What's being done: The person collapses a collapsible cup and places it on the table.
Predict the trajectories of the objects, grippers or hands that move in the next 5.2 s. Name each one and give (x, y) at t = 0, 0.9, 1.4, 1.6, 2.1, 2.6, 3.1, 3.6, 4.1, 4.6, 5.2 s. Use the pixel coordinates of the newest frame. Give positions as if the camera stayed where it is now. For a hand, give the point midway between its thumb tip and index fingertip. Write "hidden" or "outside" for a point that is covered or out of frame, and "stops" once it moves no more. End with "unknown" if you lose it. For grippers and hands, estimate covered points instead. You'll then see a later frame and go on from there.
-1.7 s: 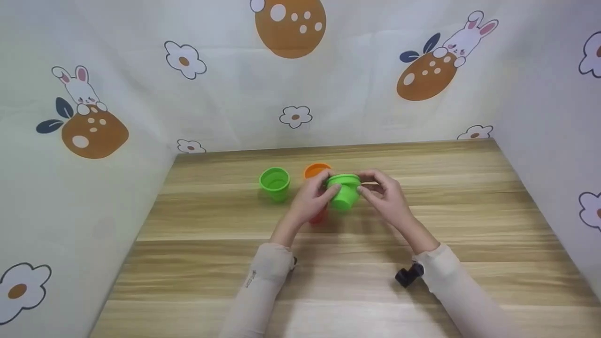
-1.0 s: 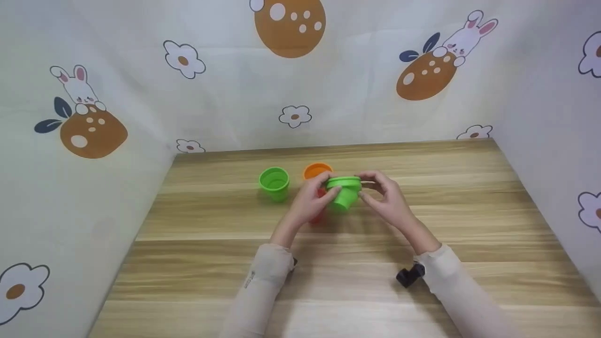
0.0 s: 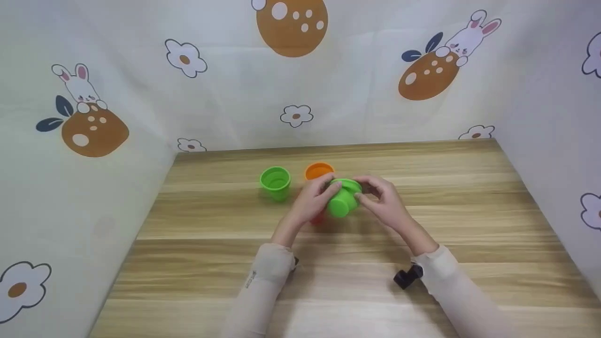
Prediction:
green collapsible cup: (344, 196) (342, 193) (345, 187) (347, 183) (349, 178) stops
right hand: (349, 189) (351, 193) (353, 187) (355, 185) stops

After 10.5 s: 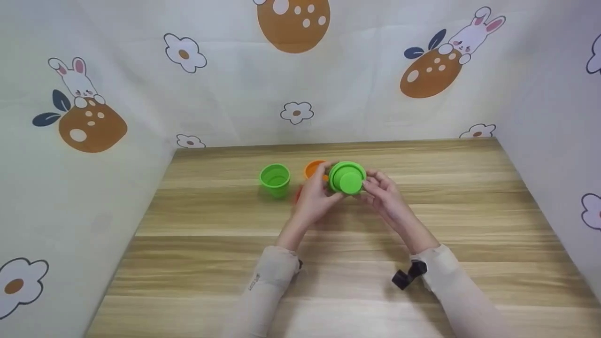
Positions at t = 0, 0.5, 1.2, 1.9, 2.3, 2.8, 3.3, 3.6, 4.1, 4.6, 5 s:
green collapsible cup: (347, 177) (349, 179) (351, 180) (351, 187) (350, 188) (351, 192) (350, 193) (348, 192) (351, 189) stops
left hand: (339, 180) (339, 182) (339, 182) (339, 182) (340, 188) (341, 193) (339, 193) (337, 192) (339, 189) stops

